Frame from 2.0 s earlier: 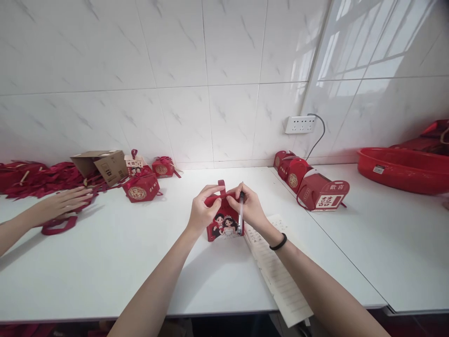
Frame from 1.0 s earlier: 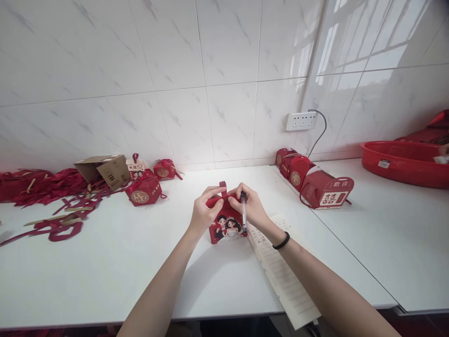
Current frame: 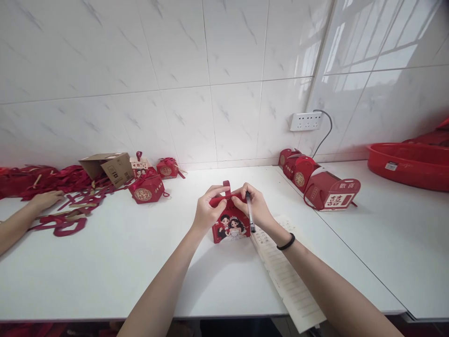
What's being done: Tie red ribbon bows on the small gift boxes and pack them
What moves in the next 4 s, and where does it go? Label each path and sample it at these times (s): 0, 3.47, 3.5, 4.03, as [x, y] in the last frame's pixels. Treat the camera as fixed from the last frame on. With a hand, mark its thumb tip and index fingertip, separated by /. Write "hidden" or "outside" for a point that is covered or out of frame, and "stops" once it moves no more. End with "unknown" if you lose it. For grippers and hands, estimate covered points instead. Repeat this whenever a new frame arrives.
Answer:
red gift box with bride and groom picture: [230, 220] outside outside outside
left hand: [225, 199]/[230, 190] outside outside outside
right hand: [232, 196]/[245, 199] [247, 217]/[250, 214] stops

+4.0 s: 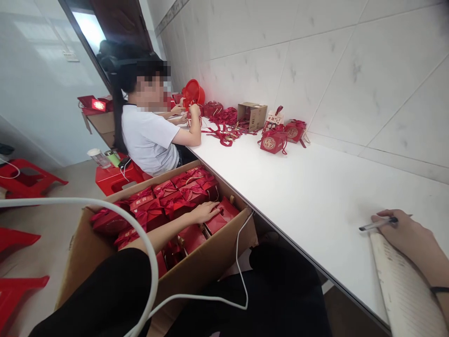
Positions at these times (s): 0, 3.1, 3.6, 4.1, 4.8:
clear pen with black cap: [381, 223] [365, 215] [369, 216] [363, 216] [360, 216]
red gift box with bride and groom picture: [220, 215] [223, 205] stops
right hand: [373, 217]/[379, 218] [373, 211]/[368, 207] [374, 211]/[369, 207] [374, 212]/[366, 207] [375, 212]/[363, 209]

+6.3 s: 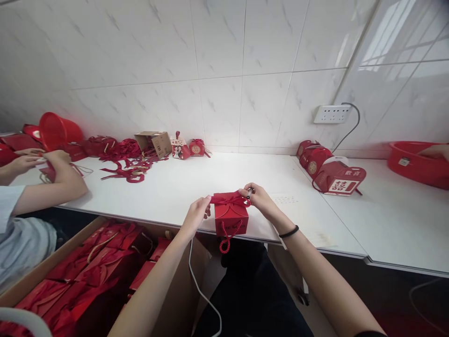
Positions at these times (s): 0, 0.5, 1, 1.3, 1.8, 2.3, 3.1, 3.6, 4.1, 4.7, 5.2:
clear pen with black cap: [249, 195] [250, 193] [256, 199] [256, 202] [262, 202] [262, 203] [267, 203] [270, 205] [246, 217] [254, 216] [265, 204]
left hand: [211, 196]/[209, 208] [217, 203]/[217, 198] [213, 207]/[209, 208] [216, 202]/[214, 209] [215, 203]/[212, 208] [216, 205]/[215, 214] [204, 210]/[200, 219] [192, 201]/[192, 206] [219, 199]/[213, 207] [217, 199]/[212, 213] [228, 201]/[228, 203]
right hand: [237, 189]/[244, 192] [235, 190]/[243, 192] [243, 190]/[250, 194] [241, 193]/[249, 196] [244, 193]/[250, 191] [246, 192]/[251, 190] [253, 192]/[256, 191] [260, 190]/[270, 188] [235, 199]/[238, 199] [239, 196]/[245, 199] [252, 192]/[256, 197]

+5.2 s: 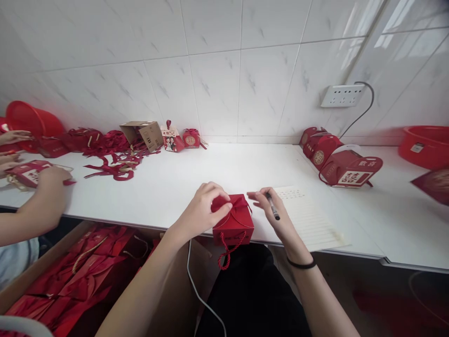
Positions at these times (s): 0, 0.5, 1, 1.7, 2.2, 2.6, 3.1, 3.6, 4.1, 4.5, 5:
clear pen with black cap: [272, 206] [277, 235] [291, 247] [261, 214] [261, 214] [259, 215] [237, 218] [233, 213] [232, 213] [272, 205] [258, 214]
left hand: [229, 204]/[228, 206] [231, 204]/[229, 209] [233, 202]/[229, 209] [234, 204]/[231, 207] [214, 204]/[211, 216] [220, 212]/[210, 225] [222, 219]/[219, 228] [224, 226]/[221, 239] [223, 232]/[218, 244] [219, 301]/[208, 304] [222, 203]/[216, 214]
right hand: [256, 192]/[261, 197] [250, 217]/[260, 219] [257, 219]/[265, 225] [245, 198]/[251, 197] [241, 201]/[245, 200] [242, 200]/[245, 201] [223, 206]/[224, 204] [225, 199]/[228, 198] [224, 199]/[227, 199] [251, 186]/[255, 192] [240, 198]/[246, 198]

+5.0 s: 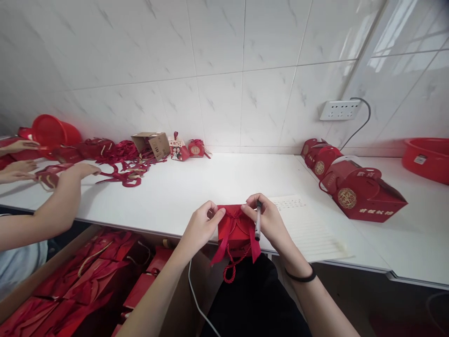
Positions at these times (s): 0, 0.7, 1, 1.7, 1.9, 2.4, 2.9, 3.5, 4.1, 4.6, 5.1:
clear pen with black cap: [258, 220] [259, 267] [285, 285] [259, 226] [259, 227] [299, 210] [277, 217] [263, 220] stops
red gift box with ribbon bow and cord handle: [235, 227] [237, 227] [239, 226] [237, 226] [237, 226] [237, 226] [237, 225] [236, 222] [236, 214] [236, 216] [236, 219]
left hand: [224, 208]/[218, 218] [235, 215]/[235, 218] [236, 214]/[235, 217] [228, 209]/[225, 206] [225, 208]/[223, 217] [222, 227]/[211, 241] [223, 238]/[212, 252] [220, 231]/[214, 241] [172, 204]/[173, 204] [209, 139]/[223, 139] [226, 194]/[228, 198]
right hand: [241, 203]/[247, 204] [258, 246]/[250, 250] [261, 254]/[265, 258] [247, 206]/[250, 208] [247, 206]/[250, 208] [289, 196]/[293, 193] [280, 204]/[265, 199] [248, 237]/[251, 255] [320, 191]/[324, 201] [259, 134]/[250, 148] [243, 200]/[239, 204]

